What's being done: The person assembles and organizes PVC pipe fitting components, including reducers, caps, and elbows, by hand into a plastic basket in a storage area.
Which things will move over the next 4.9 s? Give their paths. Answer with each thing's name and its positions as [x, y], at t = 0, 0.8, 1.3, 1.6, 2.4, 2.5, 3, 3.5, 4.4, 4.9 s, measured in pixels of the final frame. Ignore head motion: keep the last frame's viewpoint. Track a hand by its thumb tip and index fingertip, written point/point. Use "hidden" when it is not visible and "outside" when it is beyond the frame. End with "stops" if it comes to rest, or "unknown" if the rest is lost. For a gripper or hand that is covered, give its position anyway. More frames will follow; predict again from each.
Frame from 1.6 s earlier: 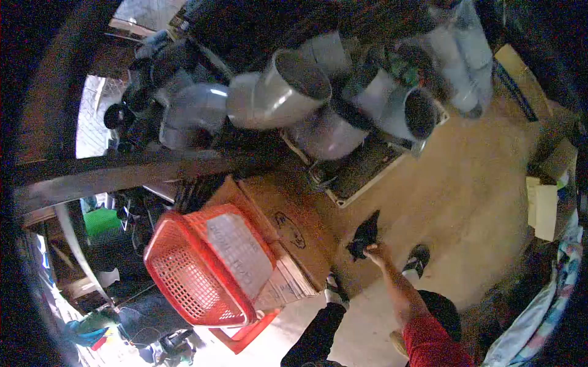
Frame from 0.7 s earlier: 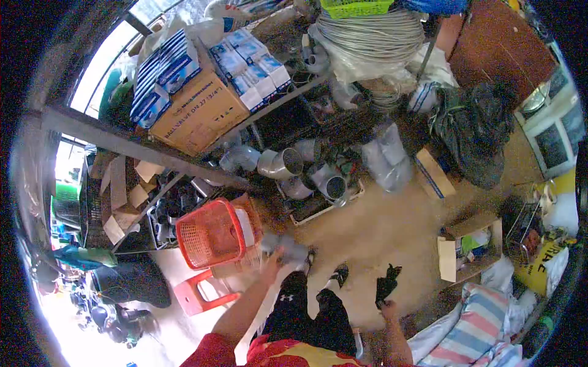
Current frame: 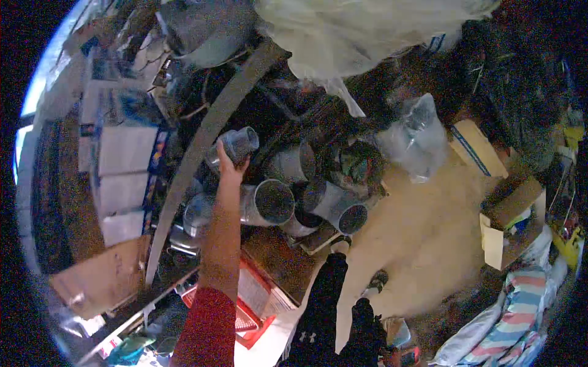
black cloth rag: [379, 334] [373, 304] [364, 286] [365, 282] [376, 295] [376, 293] [367, 305] [366, 291] [371, 302] [362, 299]
grey PVC elbow: [265, 203] [265, 203] [265, 203] [265, 203] [259, 212] [247, 195] [232, 133] [240, 131] [256, 125] hidden
grey PVC elbow: [292, 164] [292, 164] [292, 164] [292, 164] [292, 164] [292, 164] [292, 164] [292, 164] [287, 166] [243, 130]
left hand: [219, 141]/[232, 145] [248, 136]/[250, 140] [248, 137]/[250, 141] [243, 138]/[244, 141] [237, 217]/[231, 204] [228, 208]/[223, 195] [219, 144]/[217, 138] [243, 122]/[243, 118] [287, 191]/[273, 158] [241, 154]/[220, 119]
right hand: [384, 349]/[386, 348] [376, 335]/[375, 335] [369, 322]/[368, 323] [366, 323]/[369, 322] [388, 335]/[384, 332] [389, 335]/[383, 331] [372, 329]/[372, 328] [363, 330]/[368, 326] [363, 332]/[366, 328] [367, 327]/[371, 325]

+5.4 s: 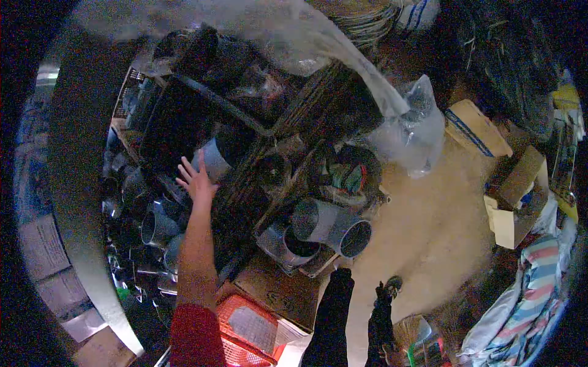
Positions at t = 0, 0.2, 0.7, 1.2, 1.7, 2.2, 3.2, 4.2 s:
black cloth rag: [382, 312] [380, 316] [379, 317] [393, 316] [376, 315] [383, 317] [389, 317] [386, 312]
grey PVC elbow: [217, 156] [212, 152] [222, 170] [222, 170] [222, 170] hidden hidden hidden
grey PVC elbow: [332, 227] [332, 227] [332, 227] [285, 203] [193, 139] [214, 128] [213, 135] [213, 135]
grey PVC elbow: [288, 245] [288, 245] [288, 245] [288, 245] [288, 245] [288, 245] [252, 247] [199, 178]
left hand: [214, 184]/[198, 152] [213, 180]/[190, 161] [291, 219]/[278, 208] [256, 223]/[255, 219] [176, 148]/[178, 145] [211, 123]/[216, 119] [234, 263]/[233, 241] [191, 177]/[187, 170]
right hand: [384, 346]/[390, 340] [383, 345]/[390, 337] [397, 344]/[396, 341] [394, 346]/[396, 341] [385, 344]/[391, 339] [383, 344]/[392, 338] [390, 342]/[393, 339] [392, 342]/[393, 338]

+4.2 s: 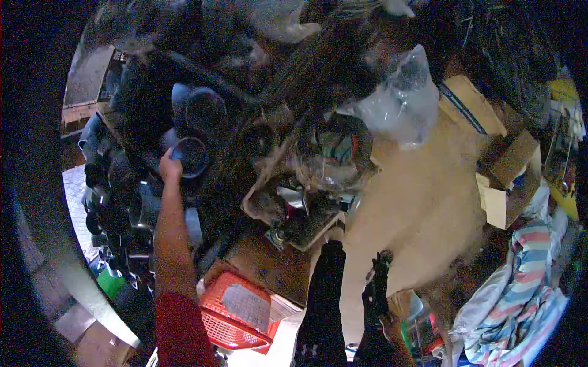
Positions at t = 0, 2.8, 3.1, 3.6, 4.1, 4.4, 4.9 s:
black cloth rag: [379, 286] [410, 287] [411, 298] [512, 301] hidden hidden hidden
right hand: [386, 317]/[386, 313] [436, 318]/[439, 307] [432, 306]/[436, 294] [516, 311]/[515, 295] unknown

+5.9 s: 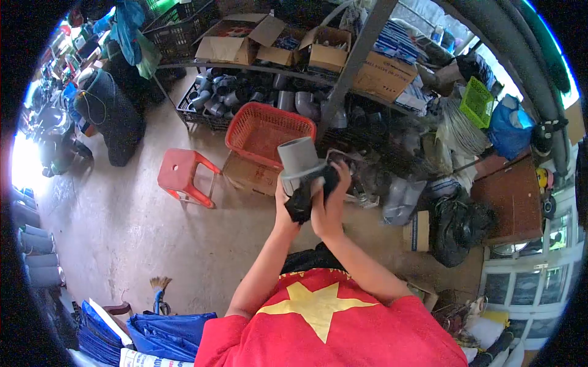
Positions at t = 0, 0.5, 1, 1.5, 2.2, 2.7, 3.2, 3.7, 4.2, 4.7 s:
black cloth rag: [311, 195] [349, 214] [345, 198] [348, 207] [348, 221] [358, 219] [353, 211] [384, 189] [382, 195] [349, 218]
grey PVC union valve: [302, 172] [314, 191] [318, 199] [332, 195] [326, 203] [329, 209] [332, 202] [319, 218] [312, 215] [319, 219]
left hand: [312, 183]/[299, 166] [314, 201]/[313, 183] [326, 218]/[311, 187] [338, 225]/[313, 175] [323, 235]/[317, 184] [319, 225]/[311, 176] [336, 230]/[320, 184] [307, 223]/[314, 209] [289, 215]/[318, 213] [312, 231]/[315, 209]
right hand: [321, 178]/[337, 160] [338, 174]/[342, 160] [331, 181]/[330, 160] [334, 187]/[353, 163] [343, 195]/[355, 167] [340, 209]/[360, 168] [335, 197]/[356, 170] [387, 170]/[381, 164] [387, 192]/[391, 185] [330, 212]/[325, 203]

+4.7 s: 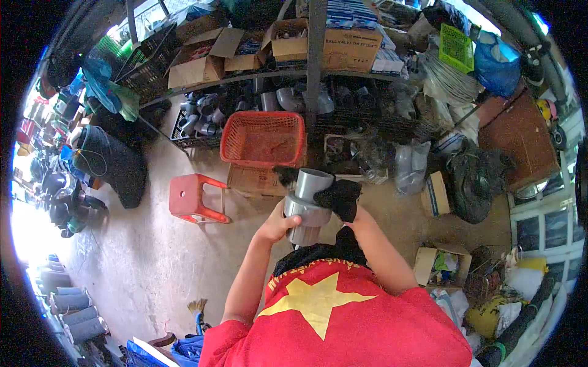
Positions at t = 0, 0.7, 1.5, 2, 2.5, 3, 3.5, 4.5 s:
black cloth rag: [338, 197] [377, 171] [320, 200] [347, 212] [353, 212] [335, 215] [335, 204] [343, 176]
grey PVC union valve: [308, 206] [302, 210] [316, 207] [318, 215] [344, 181] [302, 178] [301, 181] [303, 196]
left hand: [299, 219]/[304, 197] [273, 213]/[310, 206] [329, 231]/[303, 187] [326, 244]/[320, 195] [233, 204]/[274, 179] [316, 209]/[312, 196] [315, 209]/[297, 186] [313, 216]/[299, 204]
right hand: [316, 196]/[310, 189] [360, 170]/[362, 157] [320, 192]/[323, 170] [338, 214]/[340, 179] [367, 186]/[352, 178] [327, 201]/[317, 191] [342, 180]/[339, 163] [345, 172]/[351, 155]

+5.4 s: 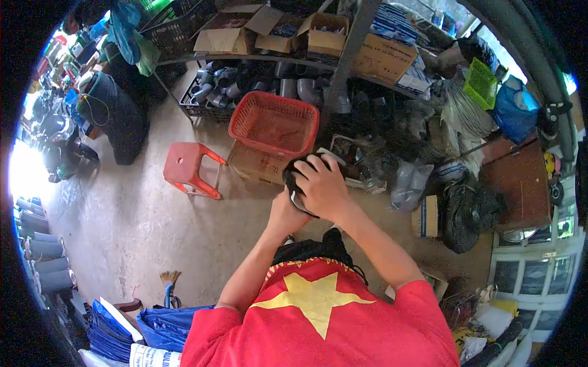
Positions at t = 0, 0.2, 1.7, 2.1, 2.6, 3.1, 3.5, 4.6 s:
black cloth rag: [299, 179] [301, 178] [341, 199] [366, 171] [325, 177] [328, 183] [331, 185] [366, 173]
grey PVC union valve: [301, 195] [305, 193] [330, 190] [320, 186] [319, 194] [323, 194] [327, 194] [314, 190]
left hand: [316, 209]/[307, 190] [313, 205]/[300, 181] [331, 217]/[313, 195] [319, 212]/[297, 190] [325, 213]/[305, 193] [326, 216]/[308, 191] [322, 216]/[306, 191] [317, 214]/[294, 193]
right hand: [300, 190]/[300, 177] [303, 199]/[305, 185] [335, 194]/[347, 197] [372, 182]/[371, 168] [327, 181]/[338, 150] [335, 190]/[344, 160] [338, 187]/[352, 159] [371, 177]/[365, 172]

